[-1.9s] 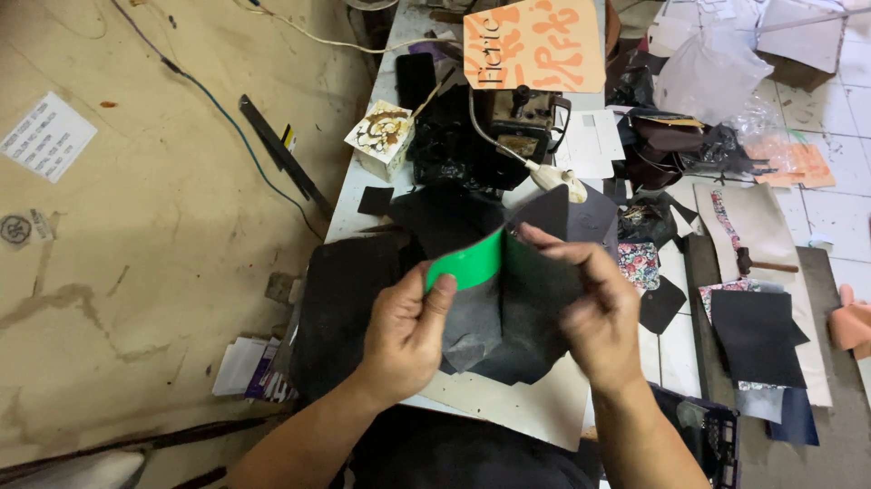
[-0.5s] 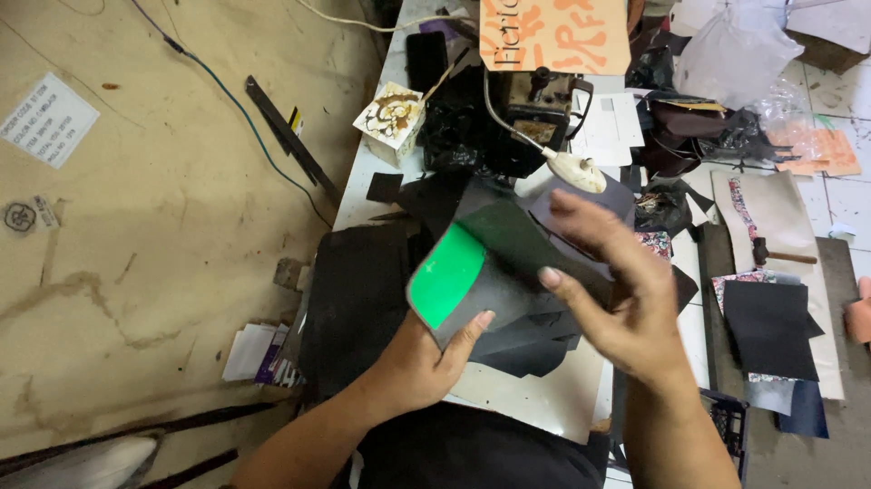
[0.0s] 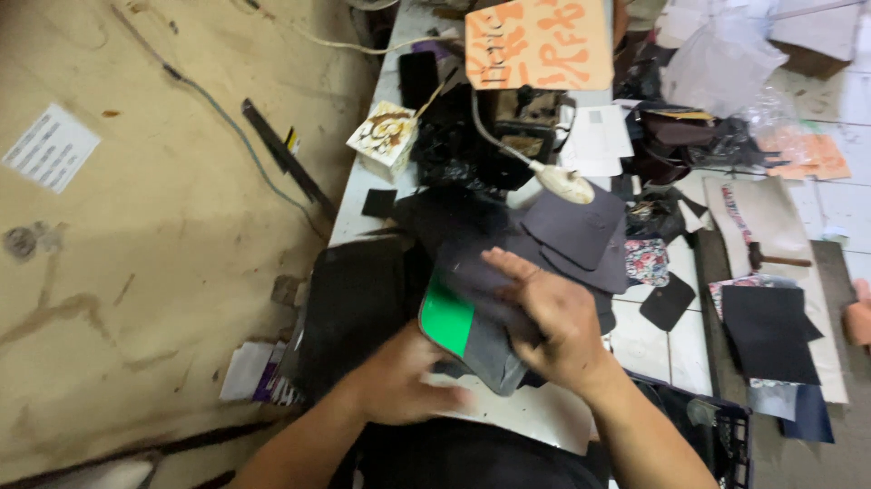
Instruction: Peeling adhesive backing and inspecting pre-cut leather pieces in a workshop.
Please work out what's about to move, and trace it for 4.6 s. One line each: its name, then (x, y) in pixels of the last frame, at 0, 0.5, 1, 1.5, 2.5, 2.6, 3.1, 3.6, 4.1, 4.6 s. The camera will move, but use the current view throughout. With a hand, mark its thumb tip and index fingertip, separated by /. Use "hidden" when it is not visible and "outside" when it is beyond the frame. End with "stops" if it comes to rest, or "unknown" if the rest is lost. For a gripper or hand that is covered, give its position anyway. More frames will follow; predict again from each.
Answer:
grey backing piece with green strip: (471, 337) (515, 352) (492, 372) (506, 368) (500, 337) (505, 330) (503, 339) (473, 382) (458, 366) (487, 374)
black leather panel with metal snap: (487, 283) (579, 250) (519, 275) (566, 295) (535, 249) (520, 255) (526, 270) (554, 362) (553, 328) (504, 322)
left hand: (452, 377)/(457, 353) (486, 360)/(471, 379) (494, 322)/(498, 308) (496, 323)/(482, 344) (493, 341)/(481, 343) (489, 342)/(489, 339) (516, 316)/(517, 268) (510, 332)/(480, 356) (491, 300)/(474, 321) (454, 277)/(448, 233)
right hand: (508, 319)/(494, 302) (589, 247)/(598, 248) (543, 307)/(553, 282) (539, 291)/(543, 296) (589, 286)/(548, 249) (561, 292)/(548, 270) (526, 320)/(524, 301) (515, 329)/(533, 340) (523, 335)/(545, 300) (525, 304)/(531, 254)

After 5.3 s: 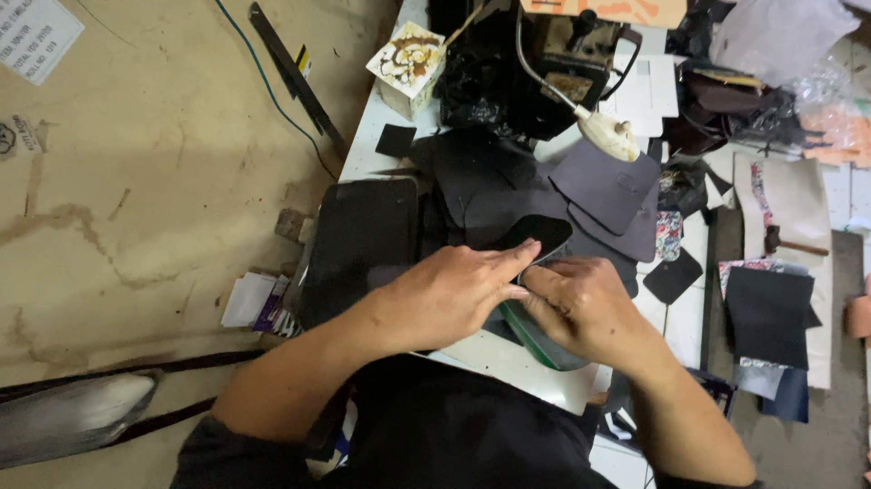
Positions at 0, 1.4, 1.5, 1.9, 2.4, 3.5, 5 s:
grey backing piece with green strip: (544, 342) (593, 388) (593, 393) (598, 398) (604, 404) (559, 309) (567, 363)
black leather panel with metal snap: (524, 251) (500, 322) (498, 322) (529, 308) (519, 326) (530, 279) (468, 263)
left hand: (518, 288)/(540, 247) (514, 295)/(547, 287) (518, 284)/(549, 283) (536, 297)/(561, 265) (532, 305)/(560, 272) (556, 330)/(569, 253) (522, 214)/(447, 201)
right hand: (516, 289)/(541, 308) (572, 350)/(602, 353) (570, 341)/(597, 346) (510, 338)/(538, 296) (539, 319)/(550, 322) (555, 281)/(544, 269) (575, 334)/(600, 348)

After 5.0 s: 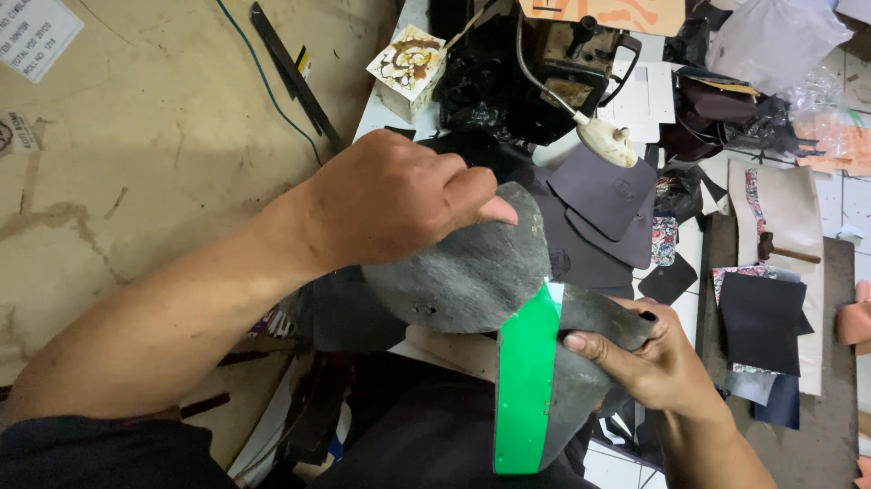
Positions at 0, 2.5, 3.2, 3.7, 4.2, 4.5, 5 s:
black leather panel with metal snap: (463, 269) (258, 262) (364, 268) stops
purple-grey leather panel with snap: (630, 244) (630, 244) (630, 244) (630, 244) (630, 244) (597, 226) (636, 191)
left hand: (517, 221)/(442, 207) (108, 283)/(177, 262) (317, 267)/(282, 247) (347, 265)/(307, 237) (375, 263)/(338, 222) (428, 266)/(409, 224) (524, 334)/(527, 260)
right hand: (568, 341)/(593, 355) (638, 306)/(638, 293) (665, 256)/(664, 245) (603, 277)/(599, 263) (594, 235)/(620, 200) (615, 220)/(617, 219) (652, 225)/(636, 228)

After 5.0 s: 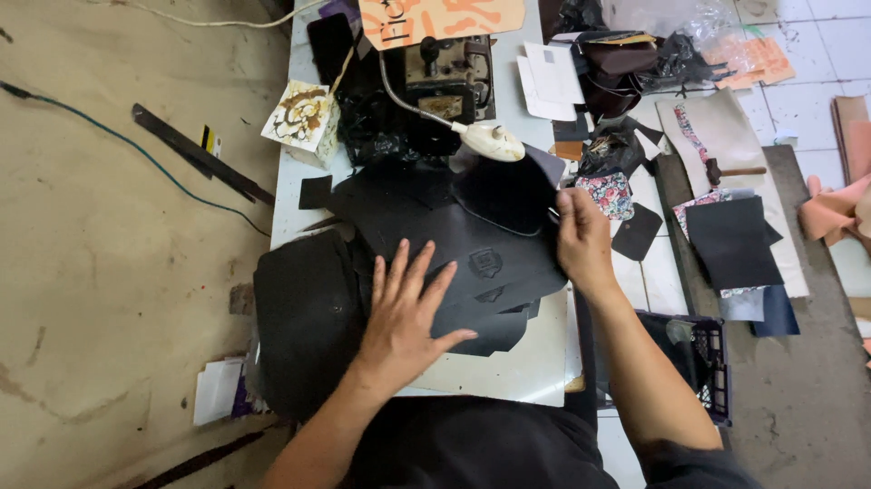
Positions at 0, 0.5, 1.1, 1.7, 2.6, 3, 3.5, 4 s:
dark leather panel with snap and backing: (510, 190) (559, 234) (488, 294) (474, 263) (452, 273) (452, 272) (431, 271) (442, 239)
purple-grey leather panel with snap: (544, 166) (516, 181) stops
left hand: (473, 336)/(453, 265) (472, 327)/(450, 245) (419, 316)/(414, 323) (433, 270)/(431, 236) (431, 281)/(420, 231) (433, 291)/(432, 277) (397, 282)/(376, 252) (428, 327)/(428, 308)
right hand: (565, 194)/(554, 201) (600, 290)/(595, 275) (573, 320)/(602, 265) (460, 275)/(464, 239) (436, 284)/(434, 269) (441, 290)/(435, 293) (437, 384)/(423, 303) (442, 342)/(440, 311)

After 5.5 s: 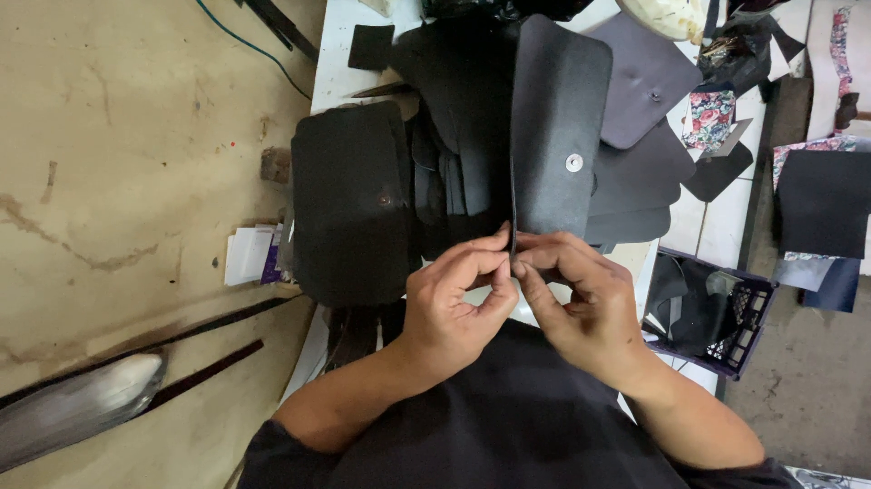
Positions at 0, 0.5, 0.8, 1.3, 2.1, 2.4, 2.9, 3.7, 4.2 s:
left hand: (506, 267)/(507, 255) (501, 261)/(502, 254) (499, 261)/(503, 252) (504, 261)/(507, 254) (496, 257)/(492, 242) (485, 254)/(486, 244) (484, 259)/(487, 255) (499, 256)/(493, 254) (489, 258)/(489, 262)
right hand: (522, 261)/(515, 259) (516, 256)/(509, 253) (524, 251)/(515, 252) (519, 254)/(510, 254) (509, 247)/(507, 249) (500, 246)/(500, 252) (495, 242)/(507, 261) (508, 246)/(516, 265) (494, 242)/(516, 266)

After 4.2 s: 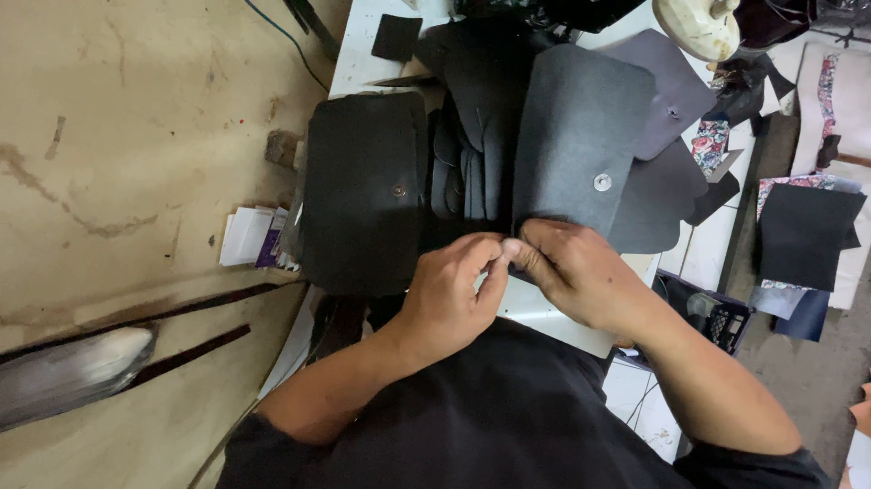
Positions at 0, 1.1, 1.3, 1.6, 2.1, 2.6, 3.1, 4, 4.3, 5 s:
dark leather panel with snap and backing: (578, 156) (571, 125) (560, 136) (563, 152) (566, 160) (608, 182) (553, 179) (566, 190) (575, 187) (570, 214)
left hand: (506, 256)/(505, 260) (501, 247)/(503, 256) (522, 250)/(499, 253) (524, 259)/(509, 278) (539, 270)/(503, 292) (536, 276)/(524, 326) (527, 297)/(493, 311) (536, 246)/(548, 196) (520, 233)/(530, 251) (527, 238)/(548, 221)
right hand: (513, 241)/(530, 267) (520, 237)/(535, 265) (520, 246)/(540, 272) (525, 258)/(543, 292) (535, 266)/(545, 296) (551, 267)/(562, 315) (519, 300)/(549, 307) (537, 268)/(557, 289) (527, 287)/(563, 241) (589, 241)/(600, 280)

